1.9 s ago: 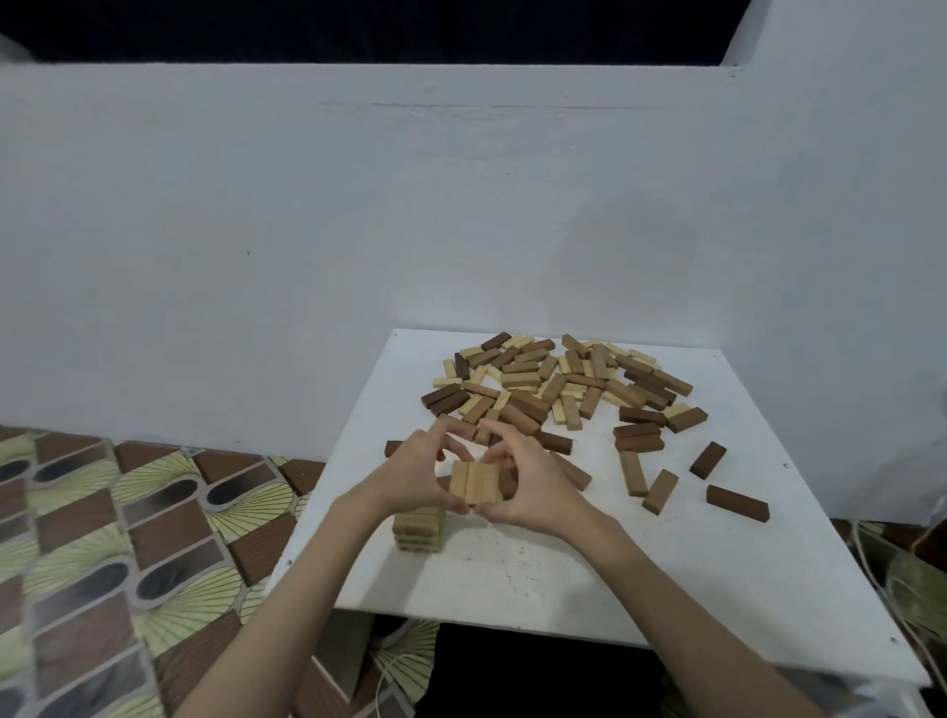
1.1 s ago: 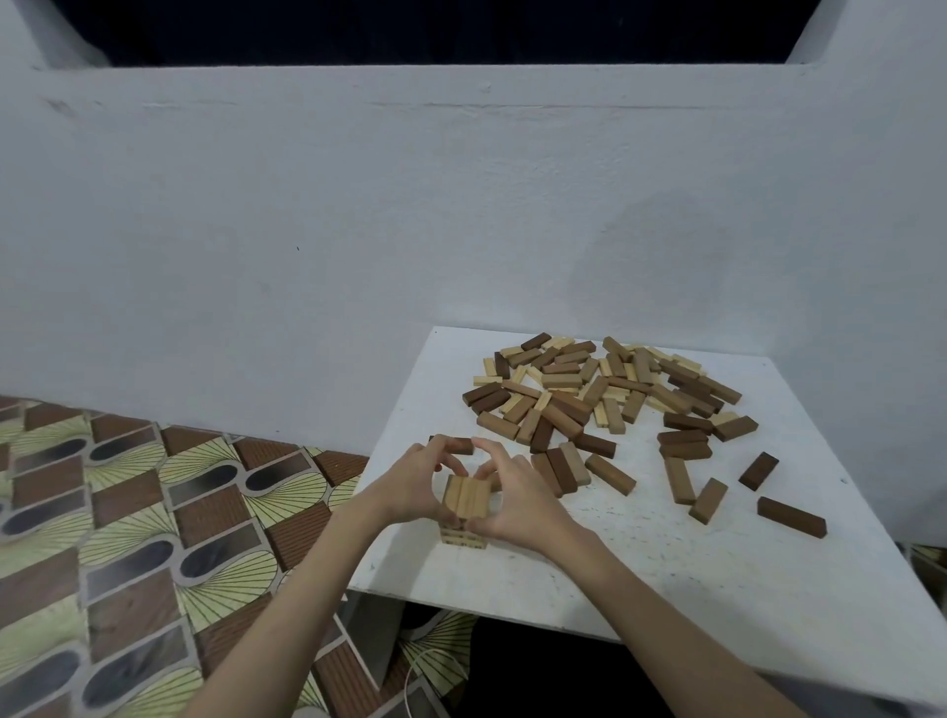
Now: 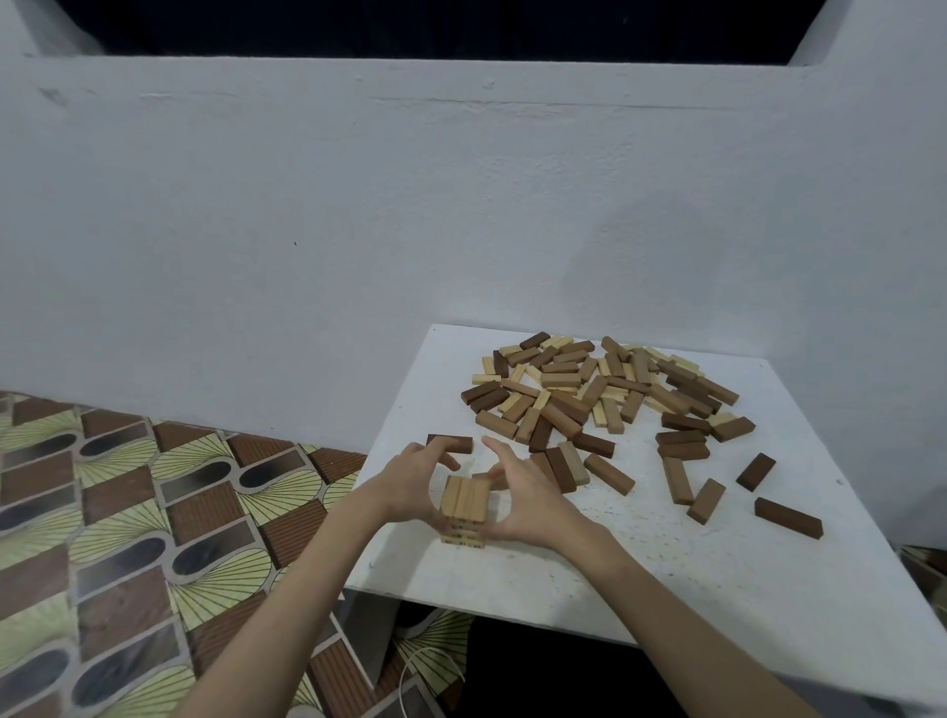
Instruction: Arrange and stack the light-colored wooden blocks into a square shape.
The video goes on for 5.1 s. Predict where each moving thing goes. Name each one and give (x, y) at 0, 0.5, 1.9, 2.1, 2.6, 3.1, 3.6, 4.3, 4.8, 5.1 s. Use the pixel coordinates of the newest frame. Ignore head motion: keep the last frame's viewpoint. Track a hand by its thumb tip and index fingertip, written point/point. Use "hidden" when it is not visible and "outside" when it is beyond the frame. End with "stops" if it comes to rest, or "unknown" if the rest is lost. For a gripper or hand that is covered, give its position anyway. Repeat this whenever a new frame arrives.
left hand: (457, 533)/(471, 443) (460, 528)/(469, 445) (459, 534)/(470, 444) (461, 530)/(469, 443) (450, 536)/(459, 439) (441, 448)/(418, 465) (447, 435)/(427, 473) (450, 432)/(430, 469) (449, 418)/(433, 454) (448, 416)/(435, 452)
right hand: (462, 531)/(481, 431) (462, 529)/(476, 434) (454, 529)/(472, 435) (452, 525)/(465, 434) (465, 517)/(481, 427) (498, 450)/(516, 473) (506, 432)/(517, 478) (501, 429)/(498, 485) (501, 418)/(504, 464) (499, 416)/(506, 463)

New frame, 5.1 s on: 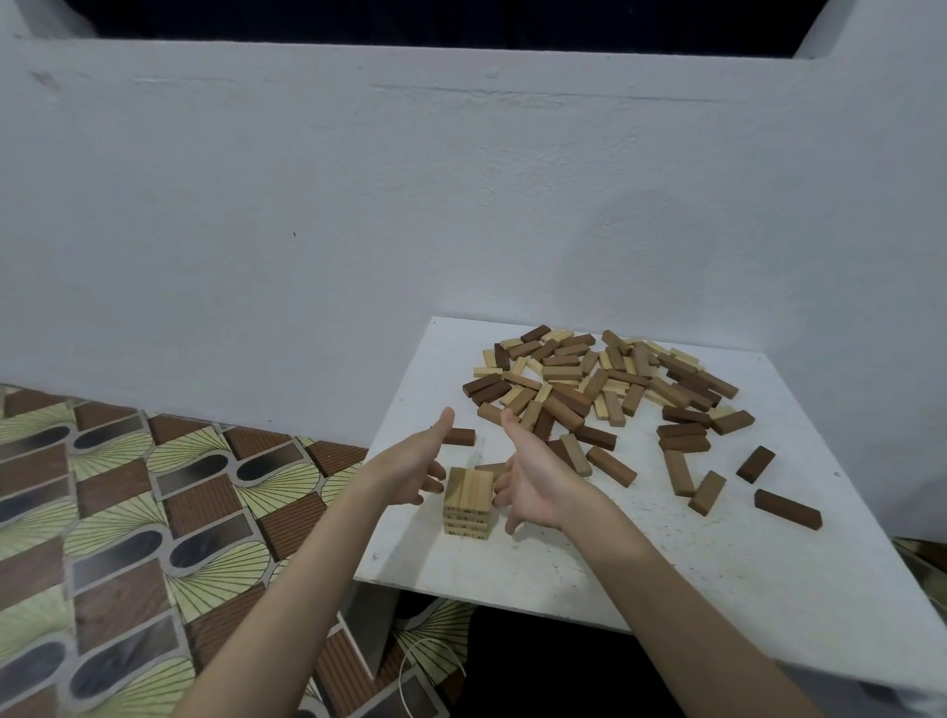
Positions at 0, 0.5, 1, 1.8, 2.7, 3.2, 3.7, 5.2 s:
light wooden block: hidden hidden hidden hidden (613, 407) (615, 406) (616, 405) (628, 466)
light wooden block: hidden hidden hidden hidden hidden hidden (648, 401) (647, 471)
left hand: (453, 407)/(439, 443) (453, 420)/(432, 460) (453, 422)/(434, 463) (605, 475)/(607, 457) (643, 424)/(619, 436) (636, 440)/(609, 420) (614, 410)/(601, 407) (627, 472)/(620, 463)
right hand: (504, 408)/(510, 455) (508, 420)/(499, 477) (500, 421)/(497, 471) (654, 473)/(642, 446) (673, 459)/(667, 452) (662, 399)/(656, 387) (646, 395)/(653, 392) (656, 467)/(663, 487)

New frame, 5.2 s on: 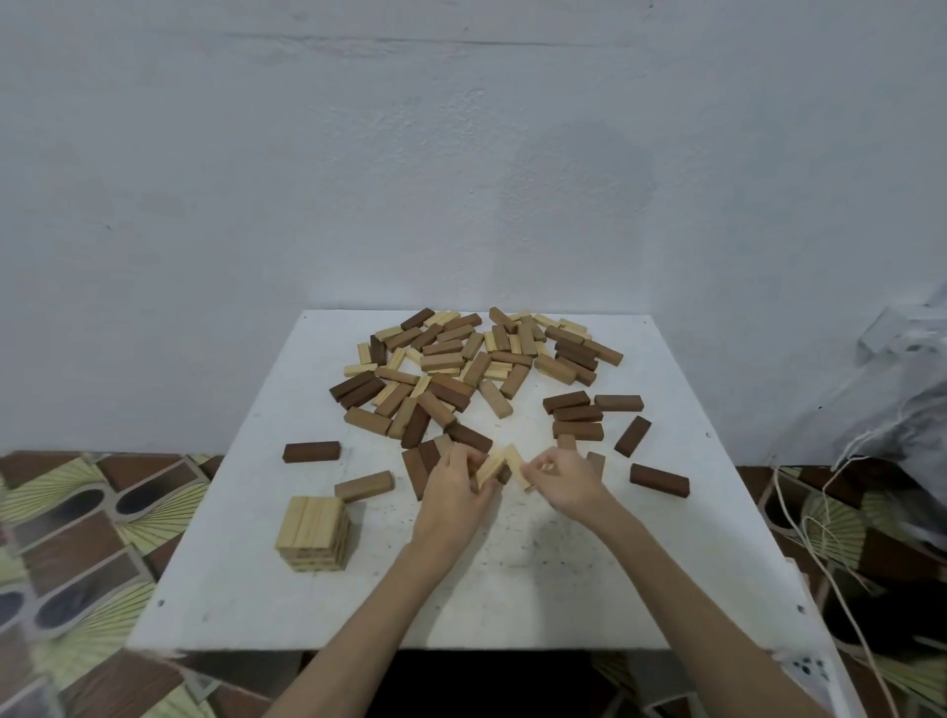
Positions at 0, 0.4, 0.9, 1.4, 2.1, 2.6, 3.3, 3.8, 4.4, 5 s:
light wooden block: (490, 468) (467, 505) (479, 500) stops
light wooden block: (516, 466) (499, 531) (492, 528) (480, 525) stops
light wooden block: hidden hidden hidden (494, 483) (474, 494) stops
left hand: (493, 473)/(484, 464) (453, 500)/(463, 488) (494, 511)/(477, 483) (470, 529)/(466, 477) (464, 531)/(453, 475) (468, 530)/(457, 481) (465, 526)/(453, 484) (466, 525)/(450, 485) stops
right hand: (523, 462)/(535, 480) (504, 519)/(511, 519) (522, 500)/(520, 481) (501, 492)/(486, 488) (490, 500)/(477, 466) (479, 537)/(489, 470) (504, 520)/(500, 483) (497, 518)/(500, 489) stops

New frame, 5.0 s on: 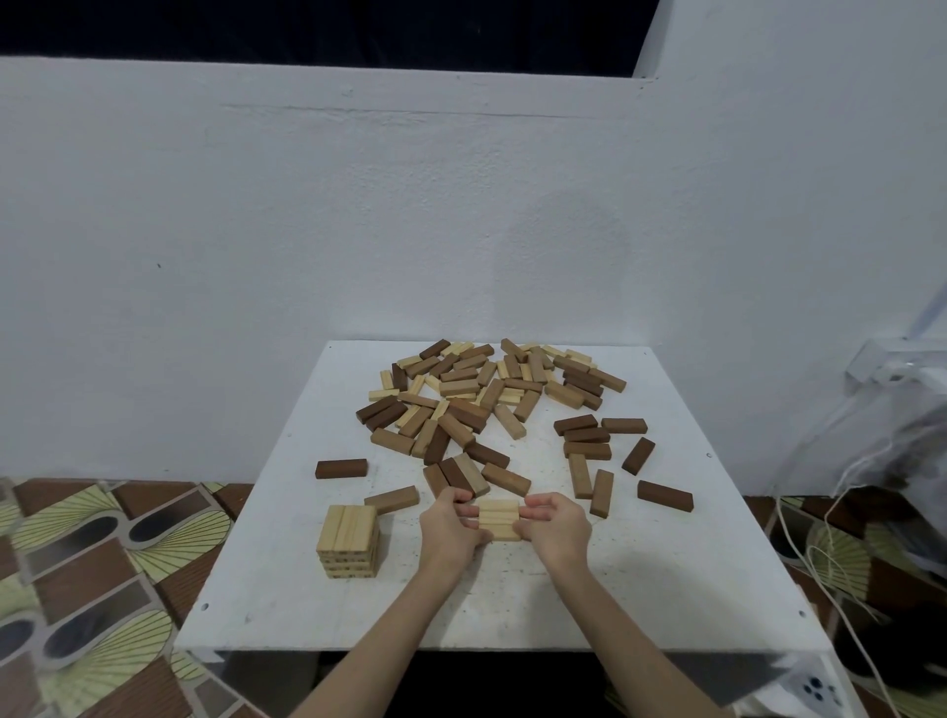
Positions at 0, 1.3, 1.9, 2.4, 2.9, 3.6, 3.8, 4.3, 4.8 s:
light wooden block: (499, 517) (387, 496) (342, 523) stops
light wooden block: (500, 531) (385, 511) (339, 539) stops
light wooden block: (500, 505) (389, 482) (345, 508) stops
left hand: (489, 537)/(470, 501) (375, 521)/(358, 476) (327, 548)/(314, 500) (330, 545)/(315, 500) (325, 562)/(324, 455) (334, 558)/(347, 461) (333, 559)/(350, 465) (303, 560)/(316, 454) (314, 458)/(304, 495)
right hand: (515, 530)/(524, 506) (404, 511)/(418, 482) (361, 536)/(373, 509) (360, 536)/(372, 509) (380, 524)/(362, 462) (346, 558)/(345, 453) (347, 553)/(345, 456) (352, 537)/(374, 441) (370, 445)/(399, 485)

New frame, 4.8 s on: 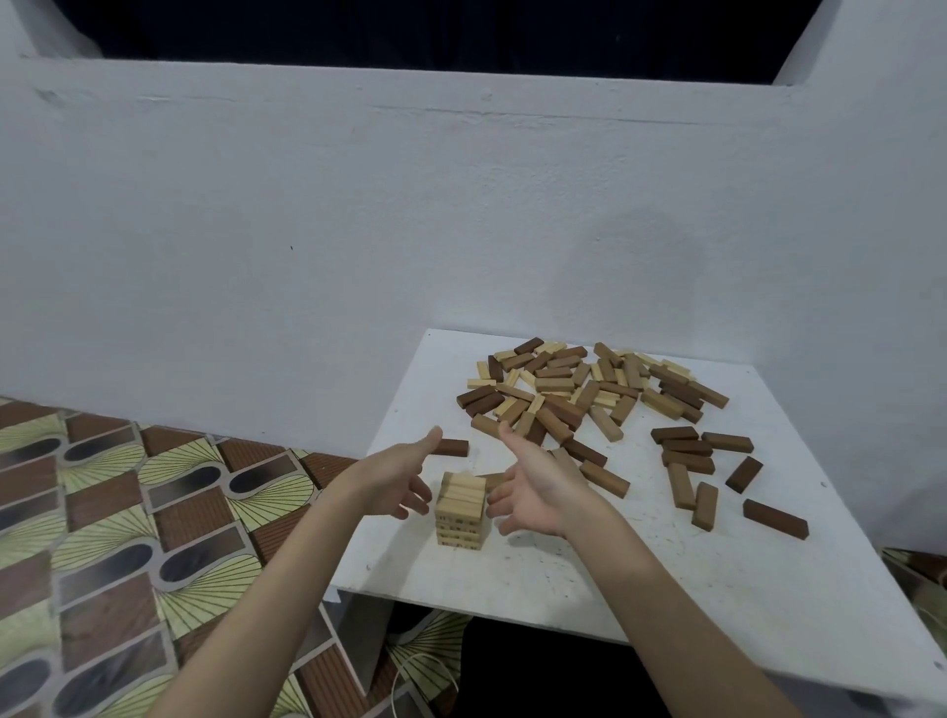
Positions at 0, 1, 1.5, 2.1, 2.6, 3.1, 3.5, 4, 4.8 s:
tan wooden block: (495, 478) (495, 478) (495, 478) (495, 478) (495, 478) (495, 478) (495, 478) (495, 478) (602, 445)
left hand: (445, 430)/(423, 464) (448, 414)/(458, 458) (444, 532)/(459, 438) (454, 525)/(467, 438) (456, 530)/(467, 442) (506, 419)/(508, 413) (527, 443)/(524, 418) (566, 443)/(540, 437) (601, 458)/(564, 430)
right hand: (497, 424)/(509, 468) (493, 408)/(502, 444) (473, 543)/(492, 422) (463, 527)/(477, 415) (468, 527)/(479, 416) (547, 447)/(538, 427) (565, 445)/(571, 435) (657, 467)/(659, 467) (702, 499)/(756, 465)

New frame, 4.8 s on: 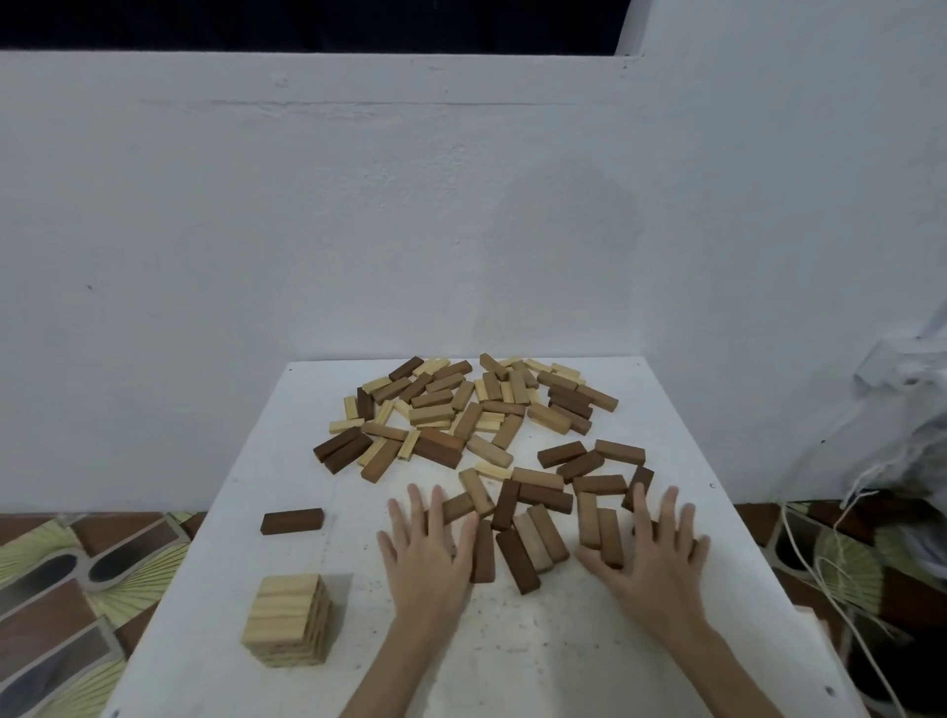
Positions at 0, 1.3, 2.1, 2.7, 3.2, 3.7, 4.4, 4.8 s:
light wooden block: (476, 491) hidden (411, 527) (438, 597) (438, 597) (438, 597) (449, 609) (469, 571)
light wooden block: (370, 452) (370, 452) (374, 447) (377, 522) (405, 574) (411, 574) (417, 574) (419, 557)
left hand: (468, 511)/(432, 477) (421, 491)/(405, 451) (330, 477)/(369, 438) (341, 521)/(364, 500) (396, 558)/(409, 529) (451, 636)/(434, 534) (393, 594)/(410, 550) (406, 586)/(423, 525)
right hand: (579, 544)/(640, 483) (481, 467)/(468, 442) (409, 563)/(406, 557) (407, 533)/(404, 502) (440, 580)/(428, 512) (468, 567)/(447, 533) (436, 643)/(447, 617) (452, 592)/(460, 545)

